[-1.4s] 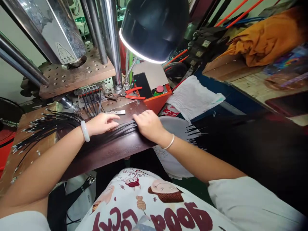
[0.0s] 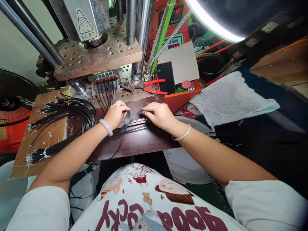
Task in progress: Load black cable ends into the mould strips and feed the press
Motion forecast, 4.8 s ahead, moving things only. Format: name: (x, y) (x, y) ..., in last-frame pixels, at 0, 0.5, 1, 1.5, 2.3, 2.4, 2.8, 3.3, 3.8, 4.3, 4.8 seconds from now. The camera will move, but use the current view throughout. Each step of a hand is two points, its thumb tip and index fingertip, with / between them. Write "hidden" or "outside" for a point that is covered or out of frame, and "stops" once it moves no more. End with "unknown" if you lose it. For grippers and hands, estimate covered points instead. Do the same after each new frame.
metal mould strip: (136, 121) (138, 121) (135, 121) (138, 121) (136, 122) (137, 121) (135, 122) (138, 121) (144, 118) (137, 121) (133, 121)
small bunch of black cables: (123, 130) (135, 139) (136, 141) (136, 142) (135, 142) (135, 143) (135, 144) (135, 143) (135, 142) (135, 145) (134, 146)
single black cable: hidden hidden hidden hidden hidden hidden hidden hidden (151, 127) (125, 134) (125, 134)
left hand: (129, 111)/(131, 112) (133, 121)/(139, 121) (134, 125)/(136, 124) (130, 121)/(137, 120) (128, 119)/(131, 121) (126, 118)/(131, 120) (125, 121)/(132, 123) (127, 121)/(133, 123) (124, 120)/(128, 119) (121, 119)/(125, 121) (123, 122)/(127, 124)
right hand: (143, 112)/(139, 113) (145, 119)/(137, 122) (143, 119)/(137, 122) (156, 114)/(146, 111) (150, 117)/(145, 120) (150, 118)/(144, 121) (144, 125)/(141, 120) (145, 124)/(142, 119) (174, 122)/(172, 122) (160, 116)/(155, 118) (152, 120)/(147, 121)

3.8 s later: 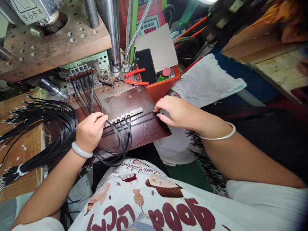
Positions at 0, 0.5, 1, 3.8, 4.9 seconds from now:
metal mould strip: (124, 117) (118, 121) (114, 121) (106, 117) (78, 84)
small bunch of black cables: (120, 142) (121, 144) (121, 146) (118, 143) (91, 123)
small bunch of black cables: (86, 95) (86, 95) (86, 95) (33, 123) (43, 122)
single black cable: (137, 122) (109, 133) stops
left hand: (105, 121)/(110, 119) (103, 120)/(107, 121) (104, 123)/(109, 124) (9, 113)/outside (72, 94)/(77, 84)
right hand: (156, 115)/(154, 115) (141, 111)/(137, 113) (135, 115)/(130, 118) (125, 112)/(124, 112) (93, 87)/(86, 82)

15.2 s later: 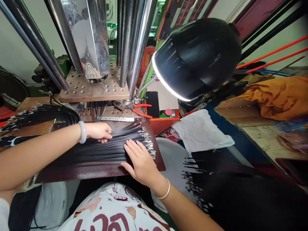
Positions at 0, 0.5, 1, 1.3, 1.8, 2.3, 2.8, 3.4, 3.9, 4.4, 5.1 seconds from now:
metal mould strip: (117, 119) (117, 119) (117, 119) (117, 119) (117, 119) (114, 126) (111, 133) (119, 136) (117, 136) stops
large tied bundle of black cables: (84, 154) (82, 156) (66, 161) stops
small bunch of black cables: (120, 133) (123, 131) (121, 132) (121, 131) (117, 129) (103, 135) (94, 126) (114, 139) (115, 149) (114, 150) (112, 151)
left hand: (116, 140)/(107, 138) (114, 140)/(108, 139) (115, 144)/(110, 142) (114, 143)/(109, 139) (116, 139)/(111, 137) (108, 127)/(119, 128) (111, 115)/(112, 116) (107, 130)/(113, 133) (110, 134)/(116, 137) (108, 135)/(109, 137) (105, 134)/(111, 136)
right hand: (122, 162)/(122, 147) (124, 161)/(123, 149) (145, 138)/(142, 132) (143, 134)/(139, 129) (128, 127)/(124, 118) (118, 124)/(110, 119) (119, 135)/(116, 132) (124, 128)/(120, 128) (121, 134)/(115, 137) (120, 135)/(114, 136) (129, 135)/(127, 133)

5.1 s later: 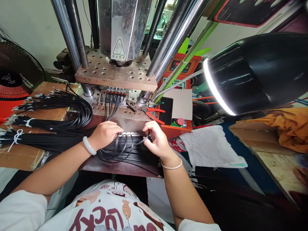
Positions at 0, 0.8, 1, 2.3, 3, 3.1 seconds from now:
metal mould strip: (127, 134) (127, 134) (128, 134) (118, 135) (126, 128) (125, 128)
small bunch of black cables: (123, 148) (123, 148) (123, 149) (117, 151) (119, 144) (119, 143)
left hand: (118, 130)/(123, 133) (122, 136)/(125, 139) (120, 135)/(124, 135) (114, 131)/(117, 134) (96, 117)/(98, 105) (68, 103)/(64, 95)
right hand: (143, 136)/(142, 133) (140, 132)/(136, 133) (139, 133)/(134, 135) (124, 137)/(119, 138) (145, 133)/(144, 130) (150, 137)/(150, 136)

